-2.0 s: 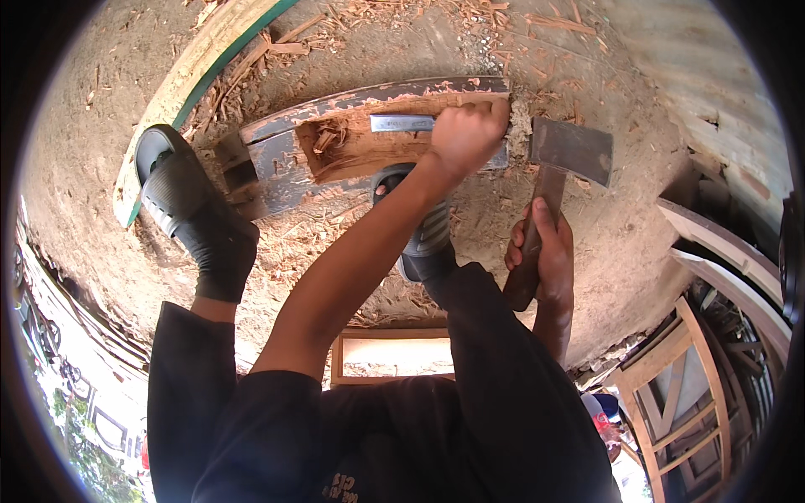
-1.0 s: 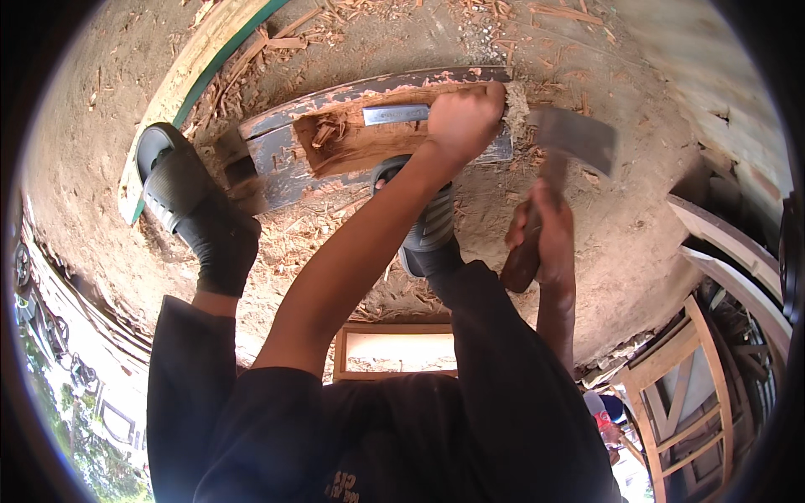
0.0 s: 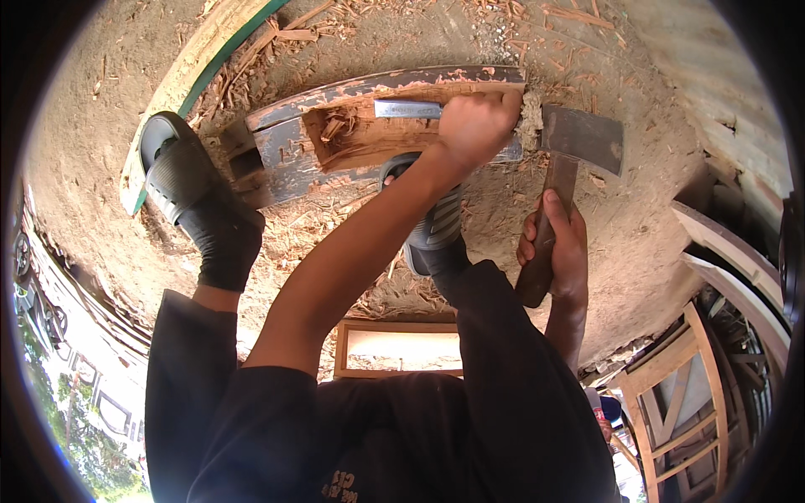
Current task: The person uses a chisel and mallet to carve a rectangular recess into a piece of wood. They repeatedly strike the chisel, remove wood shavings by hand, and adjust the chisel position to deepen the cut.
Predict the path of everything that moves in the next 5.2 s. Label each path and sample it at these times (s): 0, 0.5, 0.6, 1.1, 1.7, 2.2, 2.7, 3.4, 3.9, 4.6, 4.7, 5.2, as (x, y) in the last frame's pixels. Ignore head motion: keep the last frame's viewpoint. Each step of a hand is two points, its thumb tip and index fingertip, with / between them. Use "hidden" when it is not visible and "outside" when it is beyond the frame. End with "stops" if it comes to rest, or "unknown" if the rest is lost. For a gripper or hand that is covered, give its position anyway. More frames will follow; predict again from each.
hatchet with wooden handle: (561, 184) (585, 193) (585, 195) (573, 192) (595, 189) (584, 182) (561, 181) (587, 170) (564, 169) (561, 173) (579, 171) (605, 175)
left hand: (500, 122)/(502, 110) (514, 117)/(513, 112) (517, 113)/(516, 108) (513, 116)/(513, 115) (513, 111)/(513, 110) (510, 110)/(509, 107) (506, 106)/(504, 105) (509, 103)/(507, 102) (504, 102)/(504, 101) (505, 111)/(503, 104) stops
right hand: (551, 190)/(540, 205) (587, 196)/(565, 208) (588, 199)/(565, 209) (574, 196)/(555, 210) (595, 185)/(575, 197) (574, 180)/(558, 197) (554, 183)/(542, 198) (577, 159)/(560, 170) (558, 169)/(547, 184) (572, 164)/(555, 180) (582, 165)/(565, 181) (613, 162)/(584, 170)

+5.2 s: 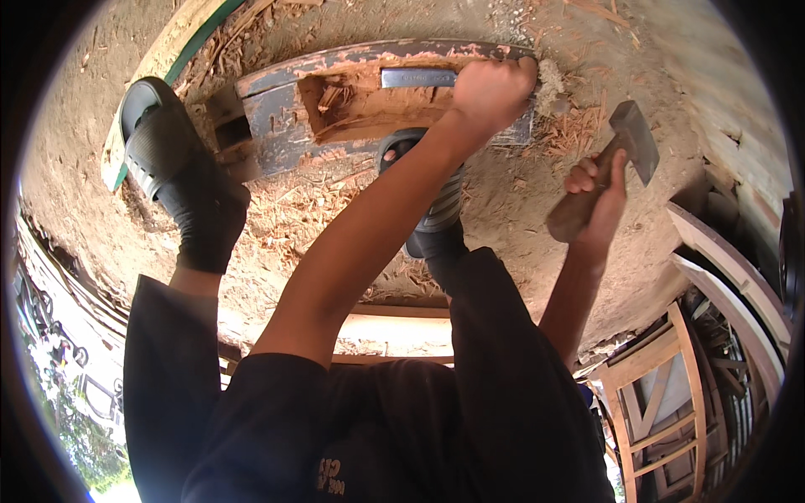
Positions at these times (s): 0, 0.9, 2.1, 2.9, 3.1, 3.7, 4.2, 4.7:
steel chisel with frayed handle end: (448, 78) (437, 83) (434, 83) (434, 80) (431, 81) (433, 81) (448, 82) (438, 80)
hatchet with wooden handle: (609, 167) (560, 159) (552, 157) (585, 150) (557, 162) (559, 166) (549, 159) (558, 140)
left hand: (515, 91)/(512, 84) (503, 91)/(503, 81) (497, 90)/(499, 82) (503, 92)/(504, 78) (503, 94)/(503, 76) (509, 106)/(518, 57) (554, 65)/(540, 47) (537, 49)/(514, 58)
right hand: (618, 156)/(587, 161) (578, 161)/(554, 169) (577, 162)/(549, 174) (597, 151)/(571, 157) (565, 166)/(538, 177) (566, 170)/(542, 179) (547, 159)/(527, 171) (551, 145)/(538, 157)

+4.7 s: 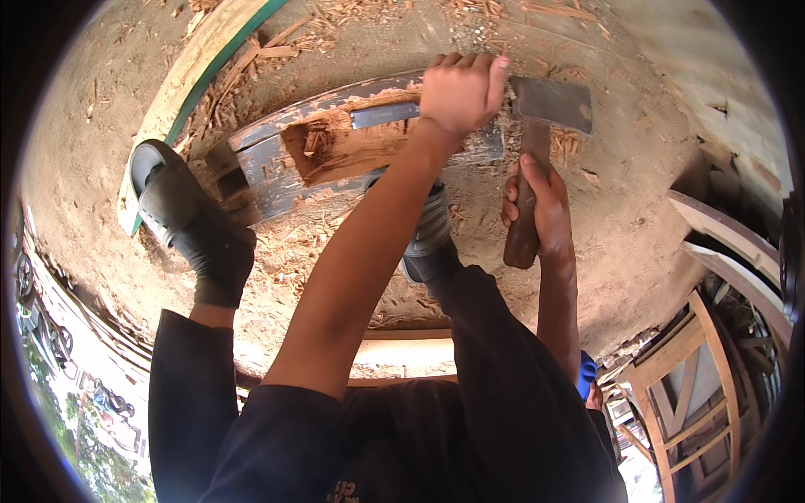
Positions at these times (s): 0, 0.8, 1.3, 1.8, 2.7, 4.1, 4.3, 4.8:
steel chisel with frayed handle end: (414, 111) (412, 111) (410, 111) (391, 112) (386, 116) (464, 120) (471, 137) (471, 130)
hatchet with wooden handle: (535, 151) (573, 172) (545, 164) (516, 159) (510, 165) (534, 214) stops
left hand: (501, 63)/(484, 77) (492, 63)/(480, 74) (490, 63)/(478, 73) (476, 61)/(468, 74) (483, 83)/(465, 69) (555, 159)/(562, 120) (578, 162)/(567, 125) (578, 144)/(573, 111)
right hand: (528, 156)/(518, 170) (555, 185)/(552, 182) (529, 184)/(528, 177) (494, 186)/(496, 186) (488, 188)/(490, 183) (542, 180)/(528, 184) (539, 184)/(534, 186) (539, 186)/(539, 191)

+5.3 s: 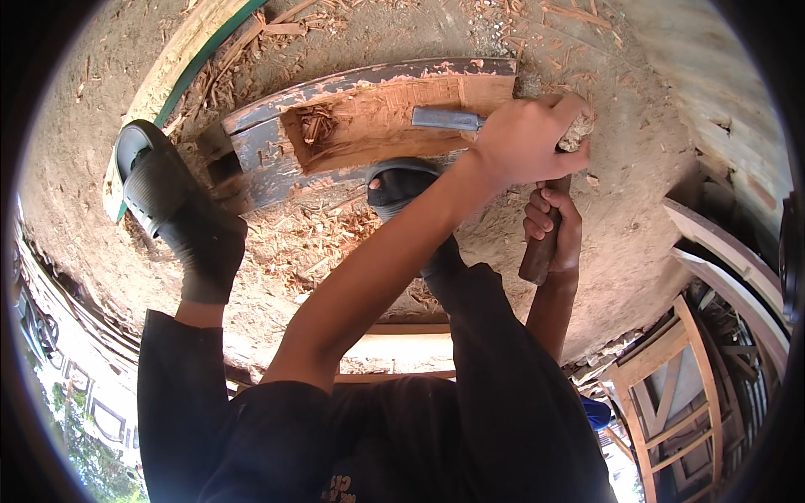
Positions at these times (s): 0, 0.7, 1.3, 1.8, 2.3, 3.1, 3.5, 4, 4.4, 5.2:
steel chisel with frayed handle end: (479, 123) (461, 118) (454, 117) (455, 118) (448, 114) (453, 116) (444, 116) (445, 115) stops
hatchet with wooden handle: (555, 195) (581, 216) (589, 189) (743, 293) (628, 208) (732, 300) (587, 212) (614, 191) (717, 242) (721, 268)
left hand: (577, 148)/(579, 118) (558, 138)/(553, 81) (540, 132)/(537, 72) (535, 129)/(538, 74) (529, 125)/(530, 72) (530, 124)/(531, 77) (524, 124)/(524, 85) (520, 120)/(520, 82) (517, 121)/(515, 84) (514, 117)/(512, 85)
right hand: (546, 189)/(544, 187) (569, 223)/(567, 222) (564, 210)/(566, 203) (748, 271)/(744, 274) (613, 220)/(608, 213) (731, 276)/(733, 274) (573, 238)/(571, 226) (610, 213)/(598, 209) (702, 242)/(696, 233) (708, 254)/(721, 233)

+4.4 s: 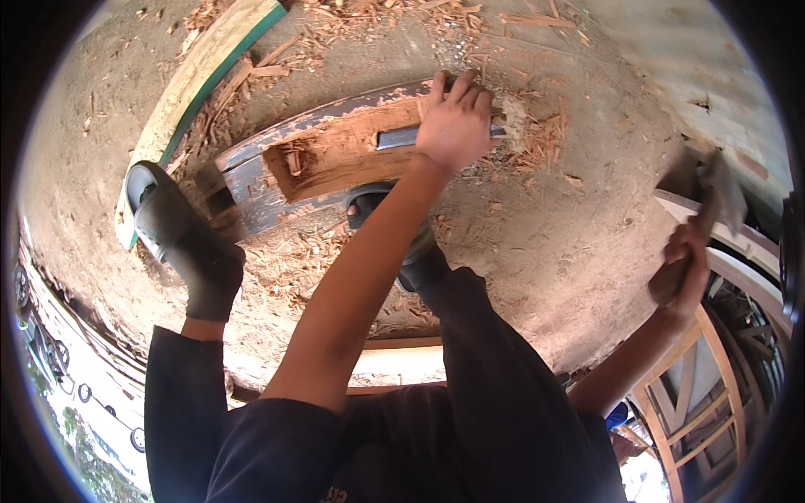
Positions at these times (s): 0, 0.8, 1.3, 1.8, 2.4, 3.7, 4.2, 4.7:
steel chisel with frayed handle end: (418, 136) (414, 135) (407, 137) (423, 122) (284, 141) (287, 151) (290, 155) (314, 138)
hatchet with wooden handle: (702, 220) (711, 246) (540, 189) (526, 237) (527, 240) (524, 236) (523, 226) (467, 157)
left hand: (488, 133)/(481, 98) (485, 129)/(479, 99) (484, 131)/(478, 104) (449, 109)/(440, 96) (252, 93)/(264, 111) (233, 127)/(266, 131) (271, 117)/(284, 132) (307, 109)/(303, 106)
right hand: (686, 223)/(679, 216) (695, 234)/(706, 211) (524, 219)/(522, 210) (511, 257)/(510, 252) (511, 257)/(510, 253) (514, 248)/(517, 251) (519, 238)/(513, 233) (432, 218)/(459, 211)

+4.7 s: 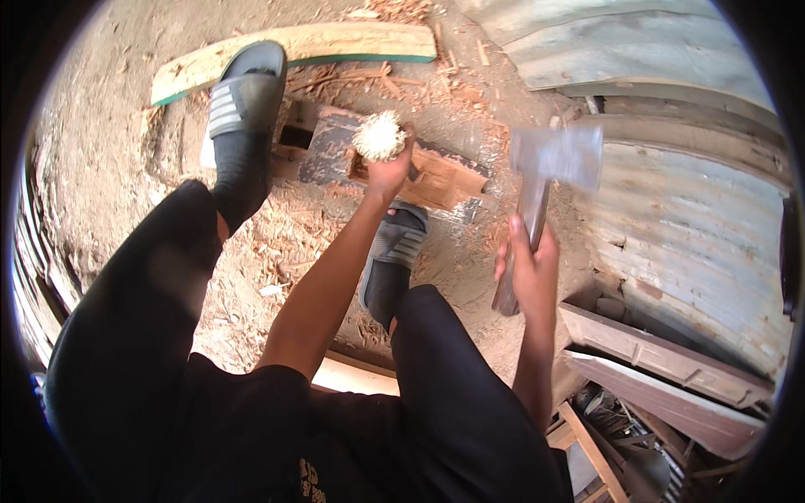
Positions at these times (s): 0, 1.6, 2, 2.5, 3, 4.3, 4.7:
steel chisel with frayed handle end: (394, 151) (390, 152) (382, 140) (374, 135) (400, 150) (408, 182) (520, 191)
hatchet with wooden handle: (536, 201) (436, 192) (452, 117) (467, 180) (486, 309) (490, 315) (490, 315)
gray-painted wood block with carved recess: (384, 162) (384, 162) (384, 162) (384, 162) (384, 162) (422, 186) (448, 210)
left hand: (408, 131)/(401, 126) (387, 128)/(385, 138) (383, 110)/(384, 120) (382, 116)/(385, 124) (383, 98)/(378, 116) (459, 187)/(446, 169) (553, 215)/(540, 187)
right hand: (512, 219)/(510, 227) (382, 196)/(387, 169) (374, 208)/(379, 128) (441, 216)/(445, 223) (472, 310)/(463, 321) (450, 213)/(482, 219) (469, 240)/(491, 239)

